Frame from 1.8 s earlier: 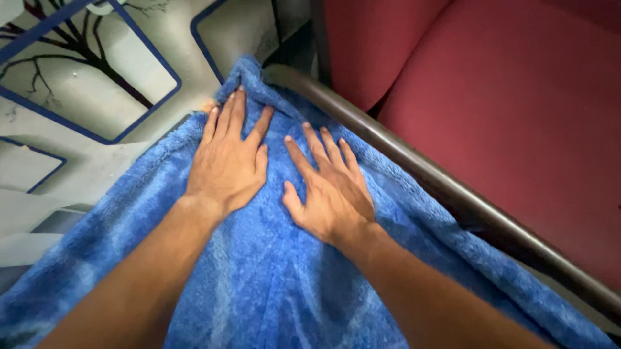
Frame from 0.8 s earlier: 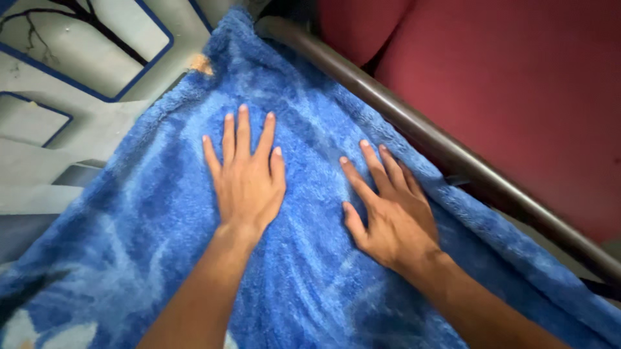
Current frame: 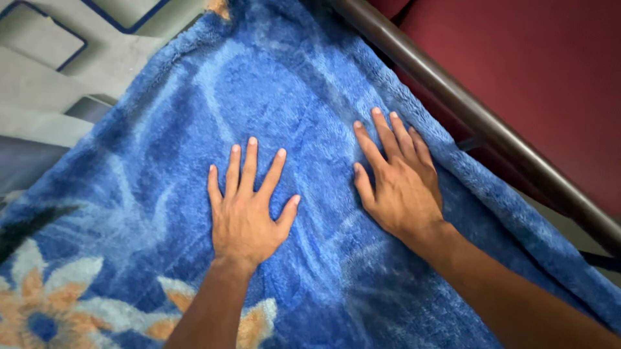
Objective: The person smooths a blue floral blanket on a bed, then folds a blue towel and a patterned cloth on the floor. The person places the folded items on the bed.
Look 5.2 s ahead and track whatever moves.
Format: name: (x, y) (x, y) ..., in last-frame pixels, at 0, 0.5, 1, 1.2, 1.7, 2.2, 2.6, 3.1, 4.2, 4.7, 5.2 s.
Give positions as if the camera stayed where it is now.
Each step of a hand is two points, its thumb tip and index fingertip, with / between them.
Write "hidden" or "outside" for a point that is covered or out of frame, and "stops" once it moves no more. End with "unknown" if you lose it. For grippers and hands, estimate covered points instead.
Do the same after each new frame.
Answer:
blue floral blanket: (301, 208) (310, 237) (310, 282) (306, 303) (316, 334) (286, 326) (286, 328) (291, 329) outside outside outside
left hand: (297, 199)/(282, 150) (297, 196)/(282, 150) (300, 299)/(273, 257) outside/(270, 315) outside/(267, 314) outside/(262, 318) outside/(266, 314) outside/(264, 309) outside outside outside
right hand: (356, 167)/(357, 123) (358, 215)/(359, 172) (360, 256)/(362, 208) (355, 261)/(361, 208) outside/(352, 281) outside/(346, 271) (355, 348)/(349, 267) (347, 331)/(351, 266) (357, 332)/(356, 286) (358, 334)/(357, 285) outside/(334, 324)

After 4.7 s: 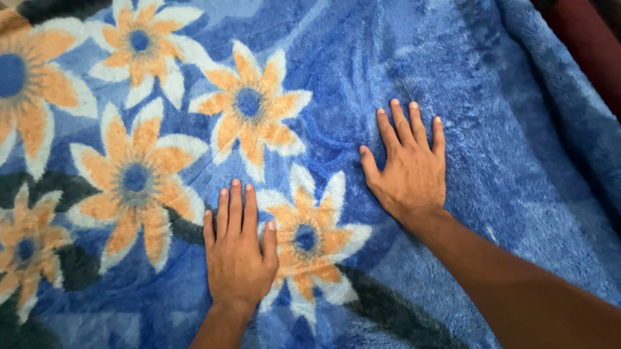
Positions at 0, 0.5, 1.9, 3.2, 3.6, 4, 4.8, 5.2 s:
blue floral blanket: (306, 184) (288, 187) (309, 51) (290, 25) (290, 33) (268, 36) (212, 52) (193, 71)
left hand: (272, 223)/(247, 186) (276, 208)/(259, 178) outside outside outside outside (131, 8)/outside (133, 11)/outside
right hand: (365, 149)/(384, 109) (348, 168)/(351, 124) unknown

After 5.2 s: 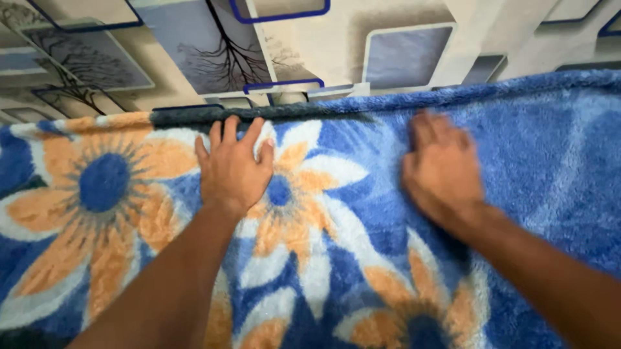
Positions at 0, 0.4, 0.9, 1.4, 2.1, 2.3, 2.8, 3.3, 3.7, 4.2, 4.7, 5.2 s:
blue floral blanket: (320, 233) (272, 241) (193, 244) (193, 237) (201, 237) (189, 232) (184, 234) (161, 244) (124, 237) (87, 237) (45, 240) outside
left hand: (270, 147)/(261, 122) (270, 147)/(265, 123) (175, 163)/(167, 133) (171, 163)/(164, 132) (170, 163)/(163, 134) (166, 163)/(160, 132) (161, 161)/(160, 133) (159, 156)/(163, 134) (100, 168)/(98, 142) (62, 168)/(60, 140) (54, 166)/(59, 141) outside
right hand: (405, 157)/(409, 116) (281, 157)/(294, 123) (288, 151)/(304, 120) (289, 150)/(304, 120) (286, 153)/(302, 122) (266, 157)/(277, 138) (172, 159)/(195, 131) (158, 163)/(173, 136) (160, 160)/(177, 132) (169, 162)/(186, 132) (58, 161)/(62, 139) (53, 162)/(60, 140)

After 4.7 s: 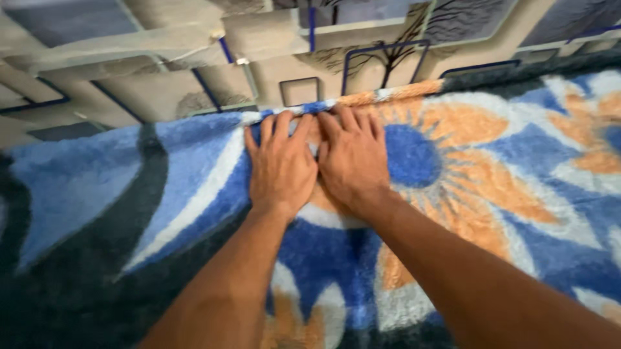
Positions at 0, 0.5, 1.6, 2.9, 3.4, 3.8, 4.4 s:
blue floral blanket: (315, 233) (253, 235) (228, 255) (90, 270) (60, 269) (44, 264) (13, 265)
left hand: (307, 148)/(309, 119) (236, 162)/(226, 137) (190, 168)/(181, 137) (53, 196)/(35, 163) (38, 194)/(25, 160) (24, 192)/(6, 165) outside
right hand: (326, 141)/(322, 115) (322, 142)/(320, 116) (265, 159)/(257, 133) (185, 164)/(186, 140) (72, 178)/(93, 154) (59, 199)/(57, 167) (31, 197)/(17, 163)

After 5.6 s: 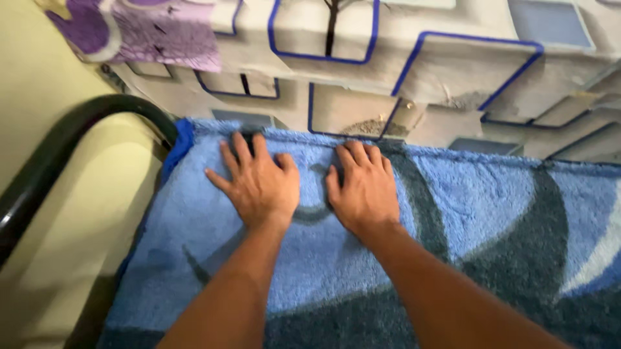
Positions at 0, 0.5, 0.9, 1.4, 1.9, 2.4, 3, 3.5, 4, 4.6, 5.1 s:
blue floral blanket: (340, 252) (337, 240) (340, 245) (335, 245) (337, 240) (344, 245) (331, 261) (338, 282) (343, 307) outside outside
left hand: (281, 155)/(257, 138) (227, 160)/(213, 133) (215, 154)/(203, 131) (205, 146)/(193, 134) (202, 141)/(192, 140) (210, 147)/(197, 143) (264, 277)/(248, 222) (260, 270)/(246, 222) (258, 271)/(245, 225) outside outside
right hand: (331, 169)/(339, 149) (329, 169)/(336, 147) (329, 169)/(336, 147) (328, 169)/(335, 147) (327, 169)/(334, 148) (329, 169)/(337, 147) (328, 171)/(333, 151) (316, 203)/(330, 167) (309, 337)/(317, 284) stops

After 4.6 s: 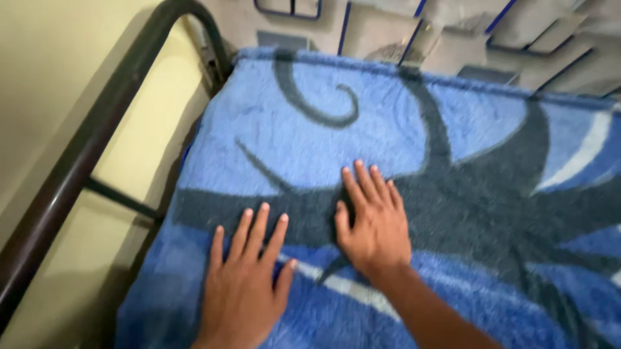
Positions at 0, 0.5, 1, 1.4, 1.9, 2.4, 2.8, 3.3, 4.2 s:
blue floral blanket: (378, 213) (370, 256) (362, 273) (353, 286) (357, 252) (334, 218) (321, 213) (303, 206) (337, 266)
left hand: (292, 259)/(280, 214) (280, 259)/(269, 215) (279, 257)/(268, 214) (250, 250)/(230, 207) (194, 248)/(185, 213) (199, 240)/(185, 205) (208, 232)/(181, 191) (206, 232)/(181, 193) (202, 230)/(179, 193)
right hand: (341, 205)/(348, 168) (342, 207)/(349, 171) (366, 221)/(380, 182) (318, 226)/(340, 187) (237, 204)/(246, 168) (243, 141)/(262, 109) (282, 114)/(300, 84) (227, 106)/(230, 83) (235, 300)/(250, 250)

